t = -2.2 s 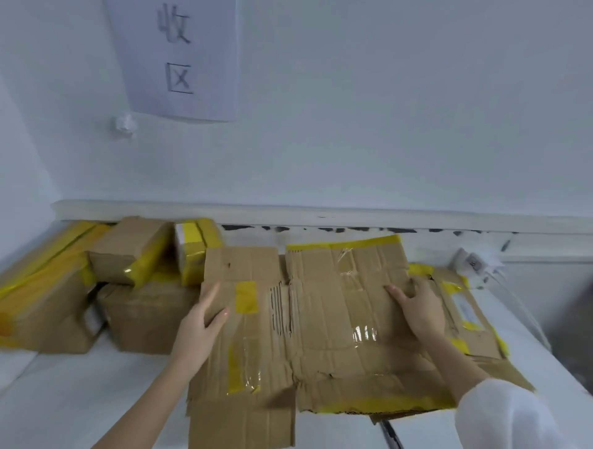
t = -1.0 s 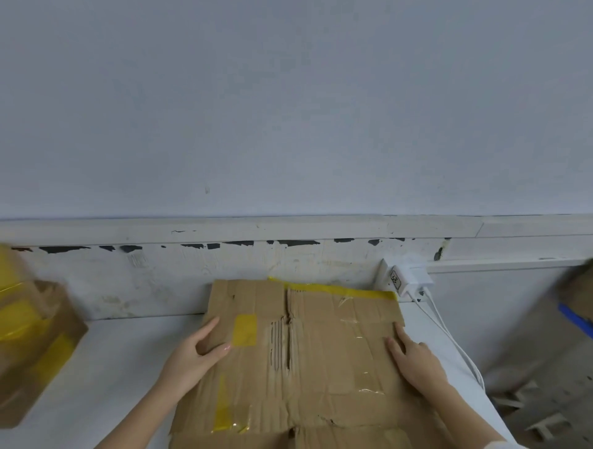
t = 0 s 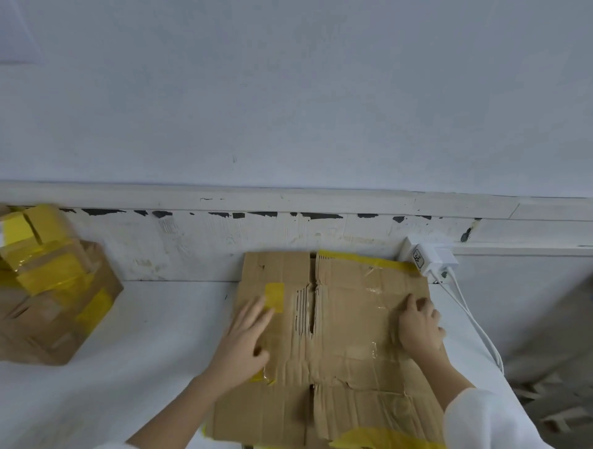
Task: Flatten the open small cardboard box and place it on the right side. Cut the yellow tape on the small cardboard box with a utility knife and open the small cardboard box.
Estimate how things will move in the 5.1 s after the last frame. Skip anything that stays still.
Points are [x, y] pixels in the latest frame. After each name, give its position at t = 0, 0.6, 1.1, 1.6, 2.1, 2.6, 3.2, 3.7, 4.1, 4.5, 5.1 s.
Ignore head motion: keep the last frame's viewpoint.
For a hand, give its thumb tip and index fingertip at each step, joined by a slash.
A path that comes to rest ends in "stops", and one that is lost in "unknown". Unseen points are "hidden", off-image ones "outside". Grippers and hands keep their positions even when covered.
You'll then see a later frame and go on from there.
flattened cardboard box: [329, 352] [333, 339] [334, 319] [325, 347] stops
small yellow-taped box with white label: [42, 248] [42, 248] [42, 248] [67, 247] [84, 251] [103, 402] [95, 445] [108, 447] outside [130, 440] [125, 427]
black and silver utility knife: outside outside outside outside outside outside outside outside outside outside [154, 446]
left hand: [266, 344]/[268, 297] [319, 322]/[303, 290] [222, 304]/[215, 277] outside [14, 221]/[8, 202] [1, 416]/outside outside/[49, 378] [52, 446]/[89, 413] [71, 437]/[87, 392] [66, 436]/[107, 385] [86, 404]/[101, 388]
right hand: [412, 313]/[413, 296] [358, 303]/[374, 283] [351, 288]/[364, 272] [123, 246]/[148, 228] [74, 233]/[78, 236] [109, 383]/[104, 386] [170, 425]/[163, 423] outside outside outside [169, 431]/[161, 437]

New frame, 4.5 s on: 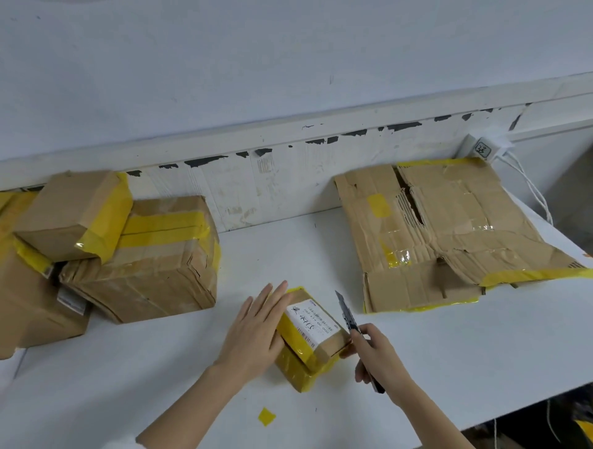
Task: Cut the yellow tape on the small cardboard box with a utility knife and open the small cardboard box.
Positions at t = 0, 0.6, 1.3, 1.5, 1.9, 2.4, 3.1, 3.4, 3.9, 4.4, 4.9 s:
small yellow-taped box with white label: [304, 338] [288, 335] [287, 338] [287, 338] [286, 338] [287, 336] [297, 351] [297, 340] [297, 337] [307, 337] [308, 343]
black and silver utility knife: [358, 338] [359, 318] [352, 322] [351, 325] [359, 348] [368, 368] [319, 321] [300, 328] [292, 327] [337, 358] [366, 380]
left hand: [278, 336]/[291, 294] [273, 315]/[273, 304] [273, 314]/[272, 305] [273, 314]/[272, 305] [273, 315]/[271, 307] [277, 312]/[272, 304] [287, 350]/[252, 293] [298, 338]/[260, 299] [279, 323]/[261, 295] [281, 323]/[262, 296] [285, 335]/[293, 297]
right hand: [351, 330]/[350, 340] [354, 312]/[348, 318] [348, 319]/[348, 335] [346, 323]/[349, 340] [352, 346]/[364, 364] [366, 367]/[368, 385] [320, 319]/[314, 293] [313, 334]/[291, 295] [307, 334]/[290, 299] [346, 357]/[320, 333] [385, 403]/[334, 351]

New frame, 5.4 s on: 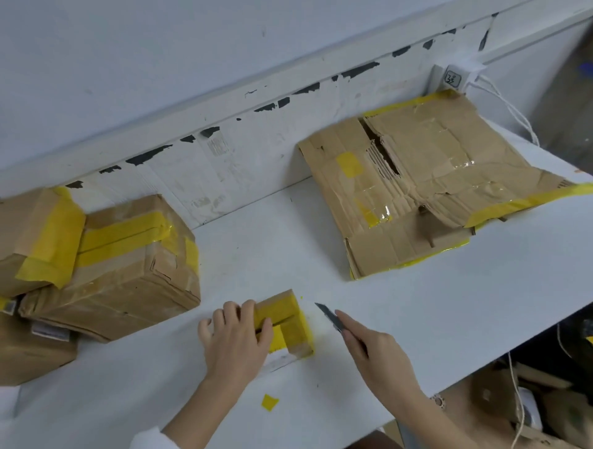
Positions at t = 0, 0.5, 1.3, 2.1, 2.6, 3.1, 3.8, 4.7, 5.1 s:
small yellow-taped box with white label: [273, 331] [276, 330] [274, 332] [273, 331] [250, 346] [284, 360] [279, 363] [288, 360] [289, 359]
black and silver utility knife: [345, 330] [332, 289] [321, 326] [352, 376] [195, 374] [286, 319] [206, 414] stops
left hand: [264, 320]/[248, 321] [260, 315]/[251, 309] [261, 316]/[251, 314] [265, 310]/[251, 305] [248, 320]/[224, 327] [259, 335]/[237, 312] [260, 336]/[252, 329] [258, 336]/[232, 309] [276, 349]/[239, 311]
right hand: [343, 328]/[330, 306] [321, 305]/[312, 305] [332, 342]/[317, 311] [347, 365]/[338, 343] [258, 330]/[280, 327] [332, 300]/[332, 300] [265, 349]/[274, 296] [299, 325]/[301, 326] [296, 320]/[294, 316]

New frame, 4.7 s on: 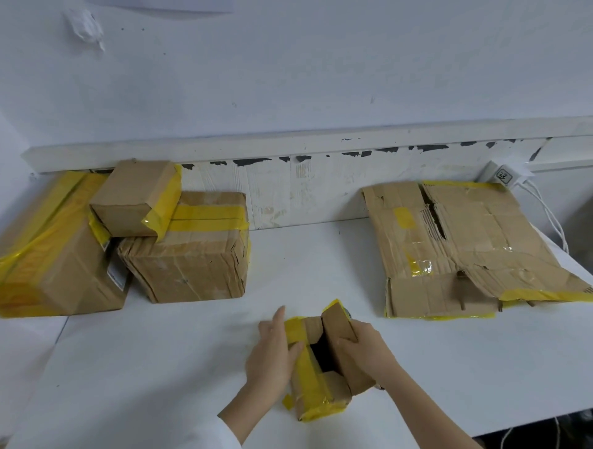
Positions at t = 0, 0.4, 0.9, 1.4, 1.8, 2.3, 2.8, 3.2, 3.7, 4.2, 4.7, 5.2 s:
small yellow-taped box with white label: [322, 366] [323, 365] [308, 363] [311, 364] [302, 361] [290, 327] [276, 346] [276, 364] [281, 366] [279, 360] stops
black and silver utility knife: [356, 339] [356, 339] [356, 339] [356, 339] [356, 339] [356, 339] [356, 339] [356, 339] [344, 341] [241, 321] [204, 342] [228, 345]
left hand: [301, 335]/[281, 306] [313, 352]/[287, 310] [270, 352]/[279, 346] [288, 351]/[274, 325] [275, 355]/[288, 323] [276, 339]/[265, 318] [245, 348]/[253, 336] [241, 343]/[243, 337] [247, 351]/[242, 353] [247, 340]/[245, 341] [248, 339]/[243, 343] [248, 341]/[242, 346]
right hand: [338, 337]/[339, 339] [339, 332]/[336, 329] [340, 333]/[339, 330] [329, 335]/[341, 305] [321, 347]/[332, 354] [315, 355]/[305, 324] [292, 357]/[290, 327] [303, 354]/[301, 325] [354, 345]/[365, 340] [292, 308]/[285, 301] [275, 326]/[278, 323] [319, 332]/[307, 348]

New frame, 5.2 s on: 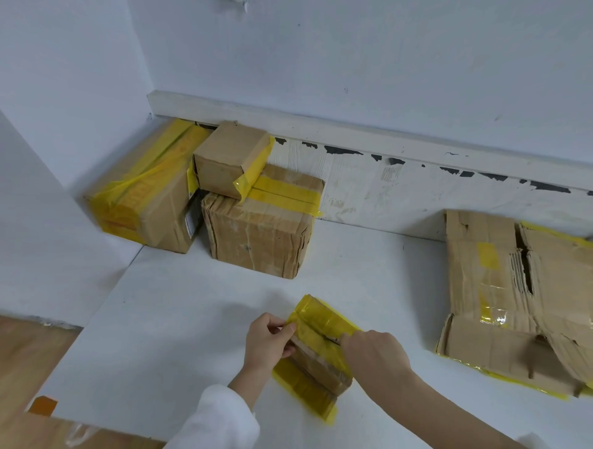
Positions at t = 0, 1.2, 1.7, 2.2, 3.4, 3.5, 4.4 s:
black and silver utility knife: [345, 344] [460, 369] [426, 331] [415, 338] [432, 378] [413, 379] [412, 336]
left hand: [292, 325]/[286, 328] [317, 329]/[309, 318] [302, 334]/[298, 319] [303, 330]/[299, 316] [305, 322]/[287, 307] [306, 325]/[278, 283] [313, 333]/[313, 316]
right hand: [370, 344]/[357, 356] [423, 369]/[411, 350] [372, 324]/[382, 348] [371, 332]/[378, 353] [395, 372]/[392, 372] [371, 373]/[373, 370] [392, 329]/[381, 335]

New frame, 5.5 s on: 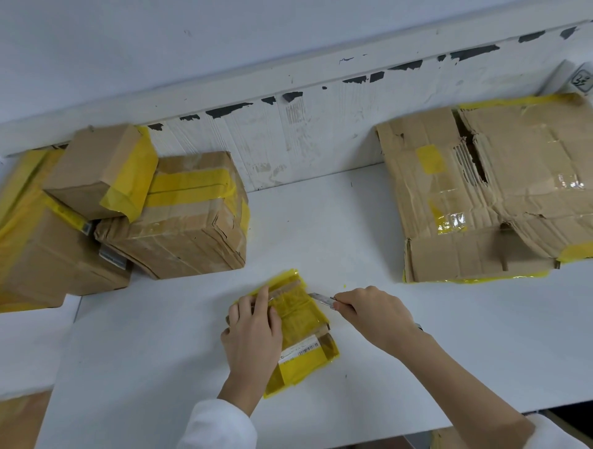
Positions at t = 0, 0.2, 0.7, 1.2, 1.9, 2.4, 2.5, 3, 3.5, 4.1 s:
small yellow-taped box with white label: [292, 329] [292, 328] [292, 329] [292, 328] [286, 325] [281, 326] [279, 326] [276, 329] [291, 320] [283, 323]
black and silver utility knife: [347, 306] [353, 316] [375, 340] [398, 377] [340, 314] [249, 406] stops
left hand: [269, 306]/[262, 281] [268, 305]/[262, 279] [269, 305]/[261, 279] [268, 302]/[259, 277] [266, 307]/[247, 292] [270, 308]/[262, 309] [271, 308]/[263, 309] [266, 306]/[263, 313] [286, 302]/[246, 285] [258, 311]/[249, 292]
right hand: [333, 295]/[355, 315] [334, 297]/[356, 314] [345, 312]/[360, 330] [362, 331]/[374, 348] [363, 291]/[369, 266] [273, 320]/[289, 269] [279, 314]/[293, 267] [291, 328]/[308, 292] [309, 285]/[312, 297] [311, 290]/[307, 296]

